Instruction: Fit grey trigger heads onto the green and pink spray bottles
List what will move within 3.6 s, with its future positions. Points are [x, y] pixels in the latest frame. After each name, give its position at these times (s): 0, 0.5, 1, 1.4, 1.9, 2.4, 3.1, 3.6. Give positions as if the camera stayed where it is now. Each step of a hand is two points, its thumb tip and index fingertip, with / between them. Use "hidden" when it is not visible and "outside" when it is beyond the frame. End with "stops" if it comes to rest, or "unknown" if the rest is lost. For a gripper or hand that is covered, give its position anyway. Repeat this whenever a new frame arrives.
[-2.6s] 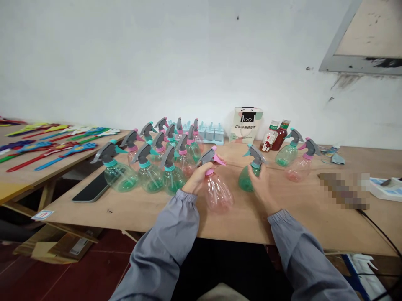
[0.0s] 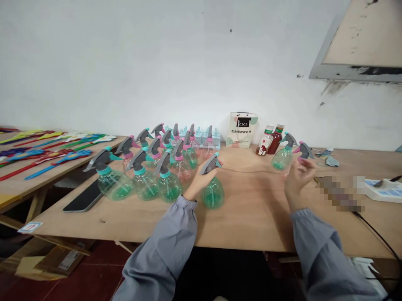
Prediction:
green spray bottle with grey trigger: [213, 186] [211, 192] [211, 197] [212, 195] [214, 193] [212, 183] [210, 172] [209, 156]
pink spray bottle with grey trigger: [298, 166] [270, 169] [250, 176] stops
left hand: [217, 171]/[221, 163] [213, 173]/[217, 166] [209, 176]/[213, 171] [208, 174]/[211, 171] [207, 175]/[209, 171] unknown
right hand: [294, 162]/[301, 159] [263, 169]/[273, 164] [244, 178]/[252, 167] stops

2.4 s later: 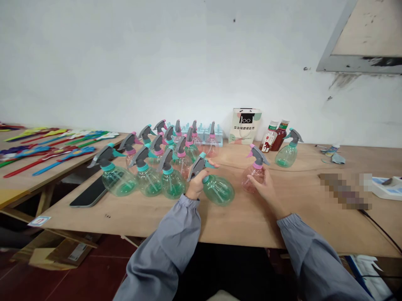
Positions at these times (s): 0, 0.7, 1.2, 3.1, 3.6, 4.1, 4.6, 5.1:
green spray bottle with grey trigger: [215, 180] [213, 169] [211, 153] [209, 148] stops
pink spray bottle with grey trigger: [254, 174] [253, 173] [252, 174] [221, 189] [221, 192] [219, 192] [219, 191] [205, 174]
green spray bottle with grey trigger: [288, 151] [288, 151] [288, 151] [255, 171] [253, 172] [252, 172] stops

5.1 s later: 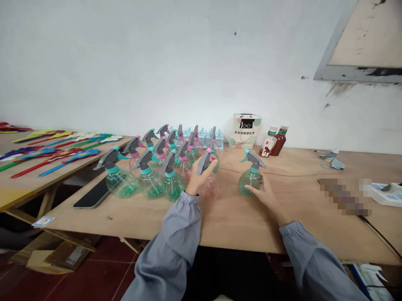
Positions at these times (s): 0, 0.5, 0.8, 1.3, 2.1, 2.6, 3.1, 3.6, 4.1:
green spray bottle with grey trigger: [249, 178] [248, 179] [247, 180] [247, 180] [247, 183] [238, 187] stops
left hand: [217, 160]/[216, 162] [217, 167]/[213, 163] [216, 171]/[212, 170] stops

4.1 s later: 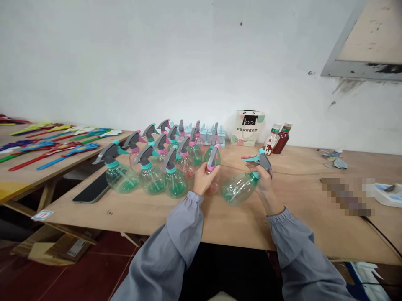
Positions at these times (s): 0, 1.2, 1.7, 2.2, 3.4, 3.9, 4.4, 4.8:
green spray bottle with grey trigger: [213, 150] [213, 150] [213, 150] [213, 150] [213, 151] [214, 169] stops
pink spray bottle with grey trigger: [211, 175] [212, 174] [211, 176] [215, 177] [245, 185] [236, 182] [238, 187] [238, 191]
green spray bottle with grey trigger: [243, 184] [294, 178] [292, 165] [291, 154] stops
left hand: [218, 167]/[215, 168] [219, 168]/[215, 169] [219, 167]/[215, 170] [221, 169]/[217, 173] [222, 155]/[208, 143] [221, 173]/[211, 160] stops
right hand: [252, 166]/[251, 161] [295, 162]/[309, 159] unknown

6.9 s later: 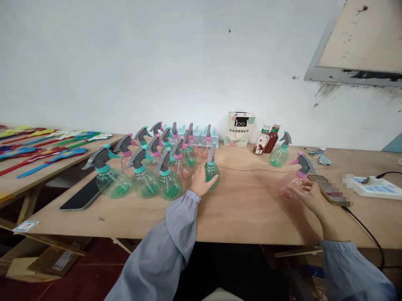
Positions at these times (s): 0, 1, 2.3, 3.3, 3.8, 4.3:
pink spray bottle with grey trigger: [207, 143] [207, 143] [209, 143] [208, 167] [207, 165] [206, 164]
green spray bottle with grey trigger: [211, 171] [213, 171] [240, 185] [241, 189] [235, 184] [232, 184]
pink spray bottle with grey trigger: [295, 181] [293, 164] stops
left hand: [216, 176]/[208, 163] [219, 179]/[209, 163] [214, 146]/[210, 141] [210, 174]/[206, 167] [209, 178]/[206, 169] [210, 179]/[206, 170]
right hand: [287, 184]/[300, 180] [286, 166]/[305, 162] [234, 175]/[231, 159] [241, 167]/[237, 165] [238, 165]/[233, 160] [236, 166]/[232, 161]

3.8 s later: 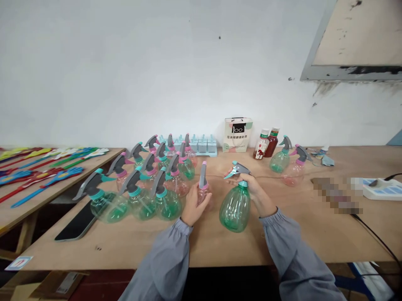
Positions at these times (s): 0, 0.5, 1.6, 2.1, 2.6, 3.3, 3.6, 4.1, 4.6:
pink spray bottle with grey trigger: [203, 191] [202, 190] [203, 189] [204, 188] [204, 189] [204, 189] [204, 190] [205, 190] [216, 193]
green spray bottle with grey trigger: [236, 202] [232, 201] [265, 208] [317, 197] [315, 194] [314, 191] stops
left hand: [209, 194]/[205, 184] [209, 194]/[205, 184] [210, 194]/[206, 184] [210, 194]/[206, 182] [210, 194]/[206, 182] [210, 194]/[206, 184] [211, 194]/[206, 183] [210, 194]/[206, 183] [217, 204]/[216, 183]
right hand: [237, 180]/[232, 175] [236, 180]/[232, 175] [266, 172]/[264, 169] [320, 172]/[322, 171] [306, 193]/[325, 186] unknown

